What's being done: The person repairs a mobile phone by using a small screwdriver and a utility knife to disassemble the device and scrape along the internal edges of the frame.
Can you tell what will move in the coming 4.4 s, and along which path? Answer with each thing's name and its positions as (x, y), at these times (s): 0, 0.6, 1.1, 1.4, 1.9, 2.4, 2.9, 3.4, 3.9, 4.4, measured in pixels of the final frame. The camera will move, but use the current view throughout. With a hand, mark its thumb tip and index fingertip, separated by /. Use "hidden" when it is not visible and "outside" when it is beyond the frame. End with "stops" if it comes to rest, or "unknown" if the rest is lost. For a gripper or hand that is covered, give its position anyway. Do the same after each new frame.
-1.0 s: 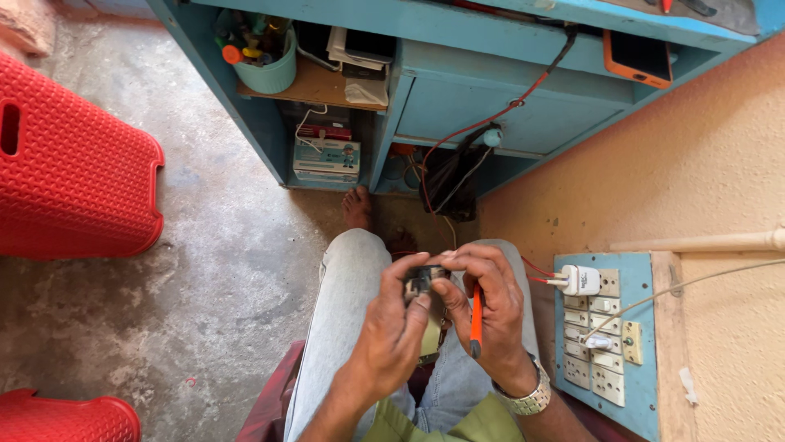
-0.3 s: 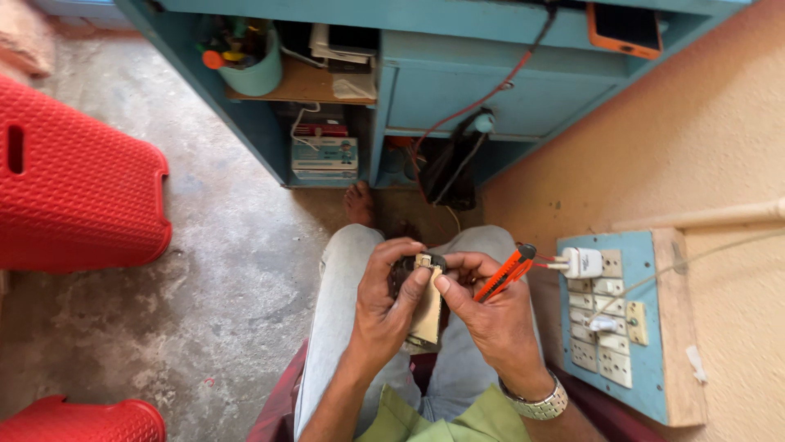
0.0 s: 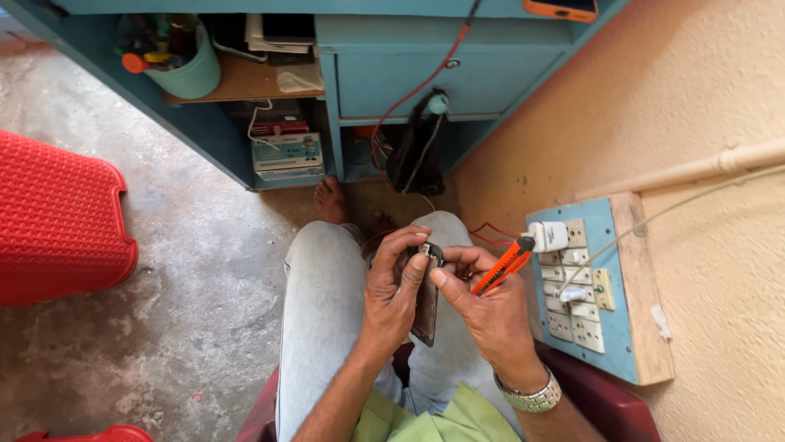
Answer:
black phone frame with yellowish panel: (424, 296) (445, 290) (440, 288) stops
orange utility knife: (502, 266) (528, 265) (506, 282) (503, 284) (503, 274) (512, 277) (517, 284) (517, 283) (519, 288) (518, 291)
left hand: (423, 259)/(424, 240) (443, 259)/(439, 245) (437, 257)/(432, 243) (435, 256)/(431, 242) (433, 257)/(431, 245) (442, 265)/(432, 249) (442, 269)/(435, 254) stops
right hand: (436, 276)/(440, 256) (523, 251)/(500, 249) (476, 266)/(475, 254) (470, 267)/(473, 253) (480, 264)/(472, 249) (491, 266)/(483, 252) (505, 278)/(494, 262) (513, 285)/(497, 262) (510, 292)/(501, 272) (505, 295)/(496, 275)

